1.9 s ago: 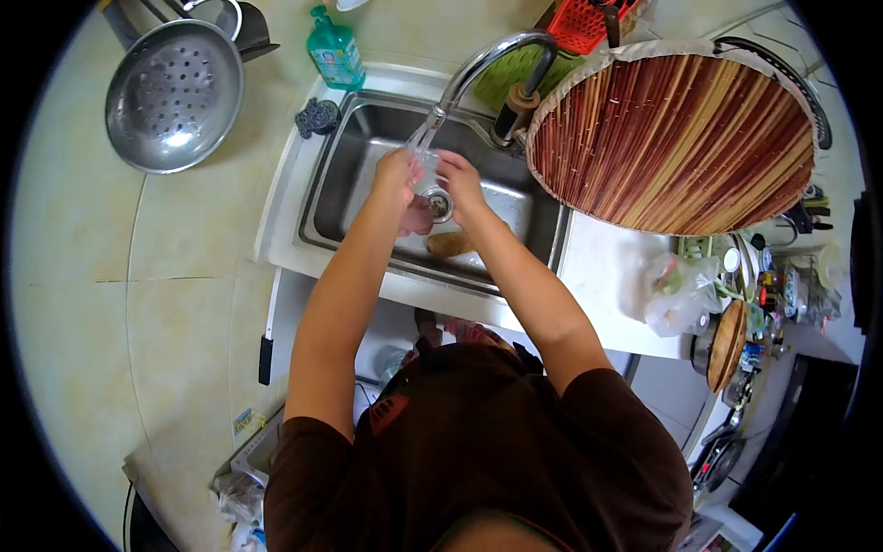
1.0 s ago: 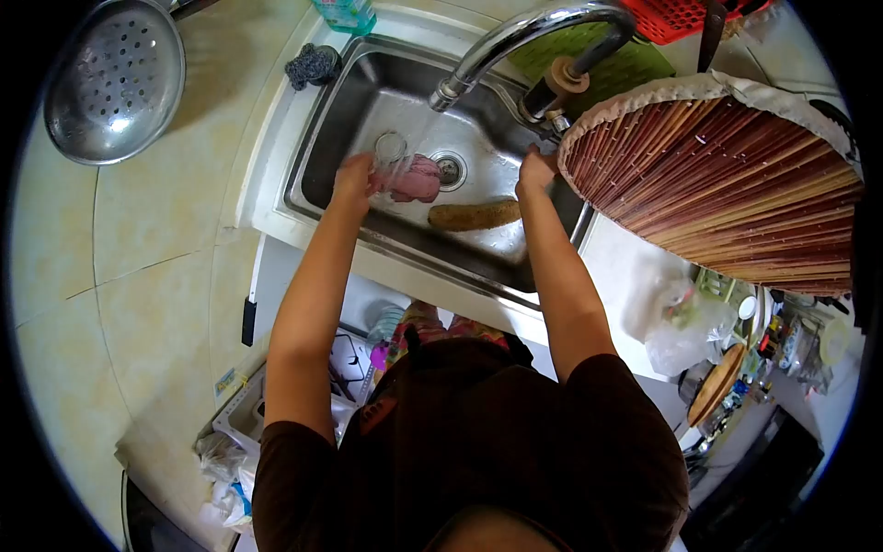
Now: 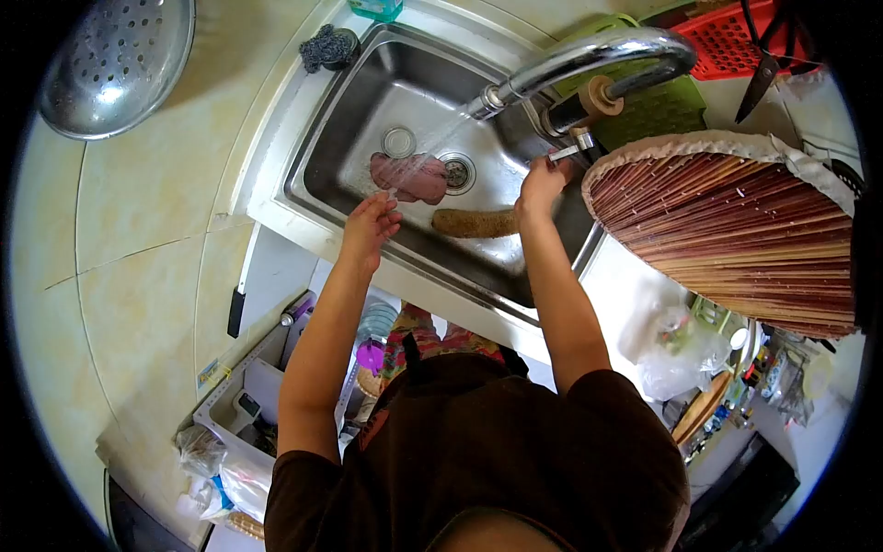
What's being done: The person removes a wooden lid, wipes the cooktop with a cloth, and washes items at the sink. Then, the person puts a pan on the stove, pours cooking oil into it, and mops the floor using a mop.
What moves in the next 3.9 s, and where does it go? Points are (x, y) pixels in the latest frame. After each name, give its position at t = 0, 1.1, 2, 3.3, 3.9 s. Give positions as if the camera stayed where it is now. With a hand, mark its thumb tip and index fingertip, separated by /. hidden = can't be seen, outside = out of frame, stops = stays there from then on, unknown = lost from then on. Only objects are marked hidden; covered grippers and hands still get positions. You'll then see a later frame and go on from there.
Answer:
pink cloth: (410, 177) (427, 209) (432, 205) (422, 217) (457, 164)
left hand: (382, 197)/(387, 195) (426, 185)/(439, 187) (397, 167)/(444, 182) (427, 148)/(465, 194) (433, 146)/(455, 175)
right hand: (537, 159)/(553, 152) (431, 245)/(434, 221) (420, 179)/(424, 169) (405, 212)/(414, 214) (485, 130)/(469, 158)

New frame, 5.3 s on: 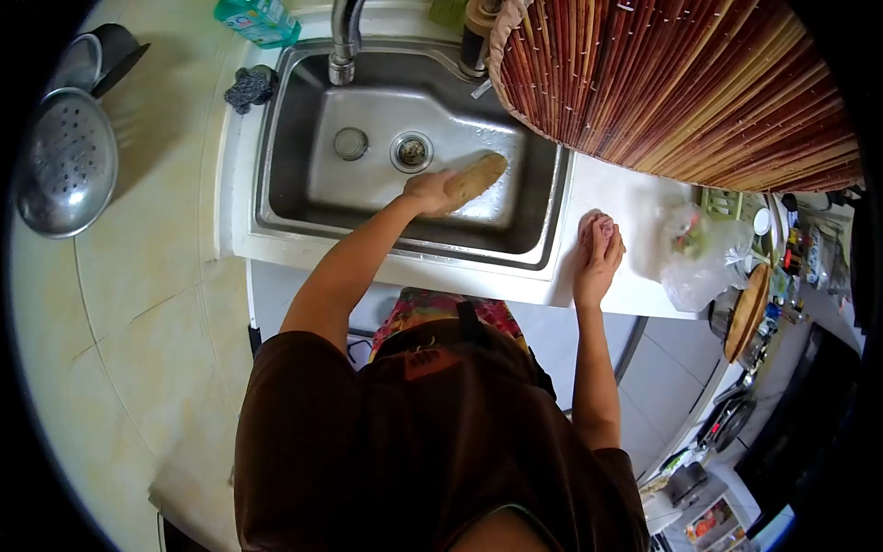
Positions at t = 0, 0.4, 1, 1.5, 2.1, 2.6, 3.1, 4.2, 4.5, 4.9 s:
pink cloth: (597, 233) (597, 240) (596, 244) (576, 269) (596, 245) (655, 304) (631, 331) (657, 338) (702, 427) (721, 427)
tan loofah scrubber: (466, 182) (338, 206) (220, 246) (255, 241) (242, 261) (294, 316) hidden hidden hidden hidden
left hand: (450, 197)/(450, 173) (355, 198)/(352, 184) (251, 256)/(225, 240) (258, 254)/(234, 236) (254, 261)/(225, 246) (282, 254)/(253, 237) (626, 327)/(635, 294) (651, 334)/(659, 333) (700, 417)/(703, 414) (721, 419)/(724, 416)
right hand: (591, 247)/(597, 223) (589, 245)/(595, 224) (591, 246)/(604, 225) (575, 287)/(576, 267) (588, 265)/(595, 247) (641, 309)/(649, 299) (634, 337)/(647, 312) (639, 397)/(636, 393) (710, 450)/(713, 434) (680, 434)/(678, 428)

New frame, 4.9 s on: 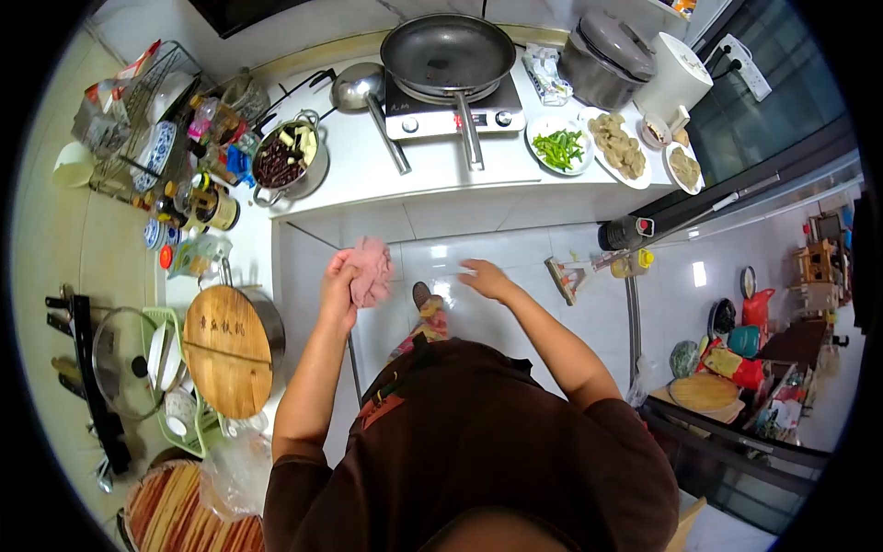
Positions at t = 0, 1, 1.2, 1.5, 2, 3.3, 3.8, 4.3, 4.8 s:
pink cloth: (368, 270) (357, 165) (359, 168) (363, 102) (433, 39) (354, 153) stops
dark frying pan with steel handle: (447, 55) (454, 53) (474, 42) (516, 37) (556, 39) (451, 58) stops
left hand: (359, 272)/(358, 253) (362, 191)/(363, 169) (354, 186)/(355, 168) (353, 112)/(351, 98) (428, 46)/(429, 37) (359, 170)/(354, 152) (402, 135)/(392, 122) (440, 127)/(438, 114) (426, 133)/(428, 118)
right hand: (458, 275)/(457, 266) (480, 134)/(484, 128) (515, 135)/(518, 129) (569, 139)/(573, 132) (590, 145)/(593, 139) (494, 133)/(500, 134) (460, 131)/(467, 138) (429, 147)/(434, 149) (467, 150)/(462, 154)

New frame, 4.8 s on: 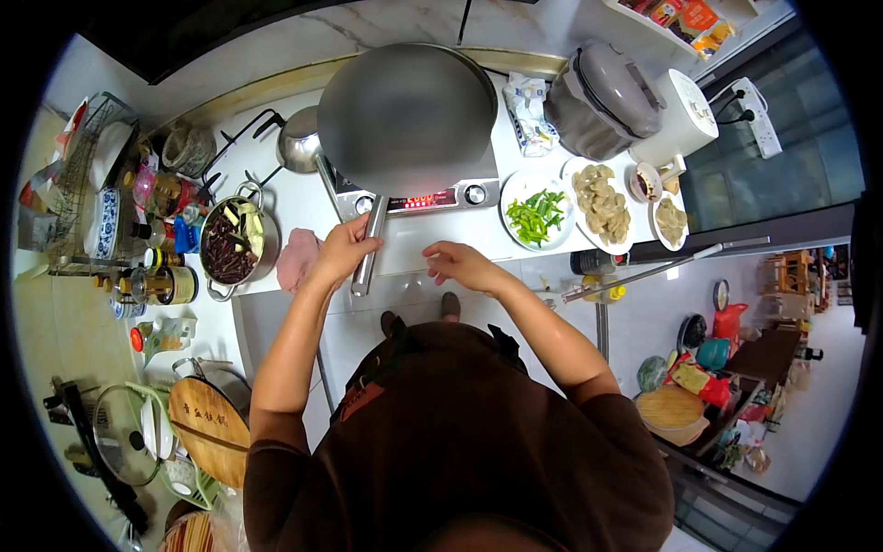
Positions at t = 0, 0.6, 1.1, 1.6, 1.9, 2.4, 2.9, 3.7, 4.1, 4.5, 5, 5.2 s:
pink cloth: (297, 259) (295, 250) (321, 260) (310, 240) (336, 291) (310, 285) (318, 243) (307, 247) stops
left hand: (381, 244)/(384, 217) (309, 261)/(303, 241) (308, 261)/(312, 254) (314, 265)/(315, 252) (335, 294)/(342, 281) (294, 279)/(300, 261) (305, 226)/(323, 222) (359, 248)/(346, 224) (369, 266)/(348, 231) (348, 284)/(325, 262) (311, 325)/(295, 310) (304, 318)/(290, 304)
right hand: (428, 264)/(424, 259) (456, 277)/(456, 263) (436, 282)/(433, 269) (397, 313)/(388, 301) (334, 341)/(322, 342) (392, 286)/(386, 283) (435, 289)/(433, 282) (424, 268)/(417, 256) (447, 246)/(425, 221) unknown

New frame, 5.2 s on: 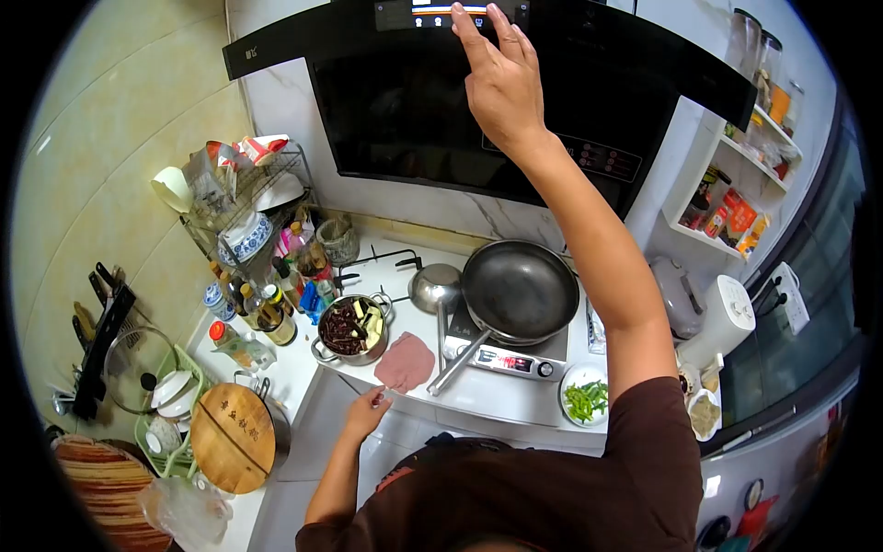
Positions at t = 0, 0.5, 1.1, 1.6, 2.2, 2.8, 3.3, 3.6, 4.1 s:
left hand: (391, 400)/(382, 388) (383, 405)/(378, 394) (380, 408)/(378, 397) (391, 407)/(388, 411) (406, 443)/(403, 447) (484, 482)/(476, 482) (544, 479)/(536, 478) (513, 524)/(505, 528) outside
right hand: (484, 56)/(464, 8) (396, 131)/(358, 98) (440, 366)/(422, 349) (481, 445)/(474, 431) (532, 522)/(533, 513) (593, 548)/(595, 542) (638, 524)/(644, 518) (652, 502)/(659, 497) (644, 490)/(652, 482)

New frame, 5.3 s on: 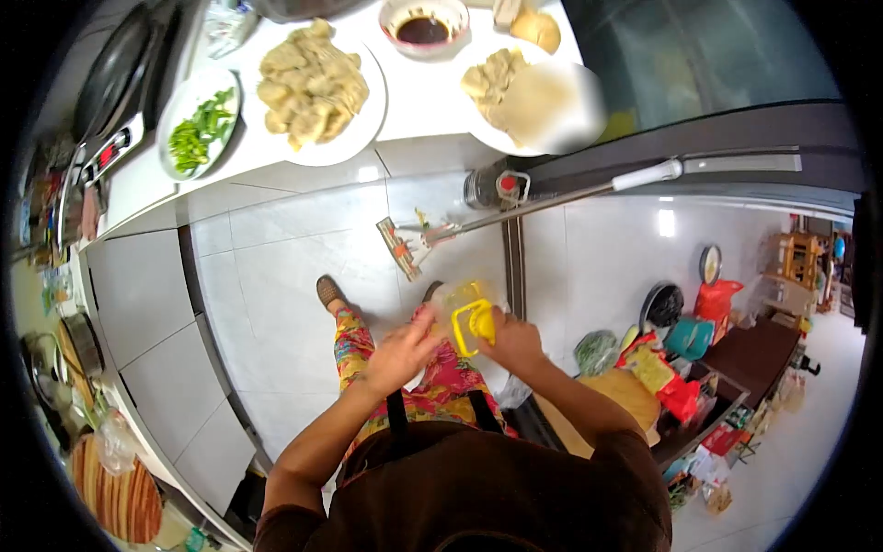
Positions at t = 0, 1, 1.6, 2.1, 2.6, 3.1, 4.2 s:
cooking oil bottle with yellow cap: (466, 315) (238, 395) (199, 378) (145, 373) (148, 336) (134, 298) (118, 50)
left hand: (426, 355)/(436, 330) (146, 423)/(153, 432) (99, 419)/(110, 403) (58, 405)/(66, 391) unknown
right hand: (483, 339)/(497, 307) (169, 437)/(139, 418) (120, 374)/(135, 373) (147, 371)/(137, 334) (161, 351)/(161, 351) (165, 363)/(157, 344) unknown

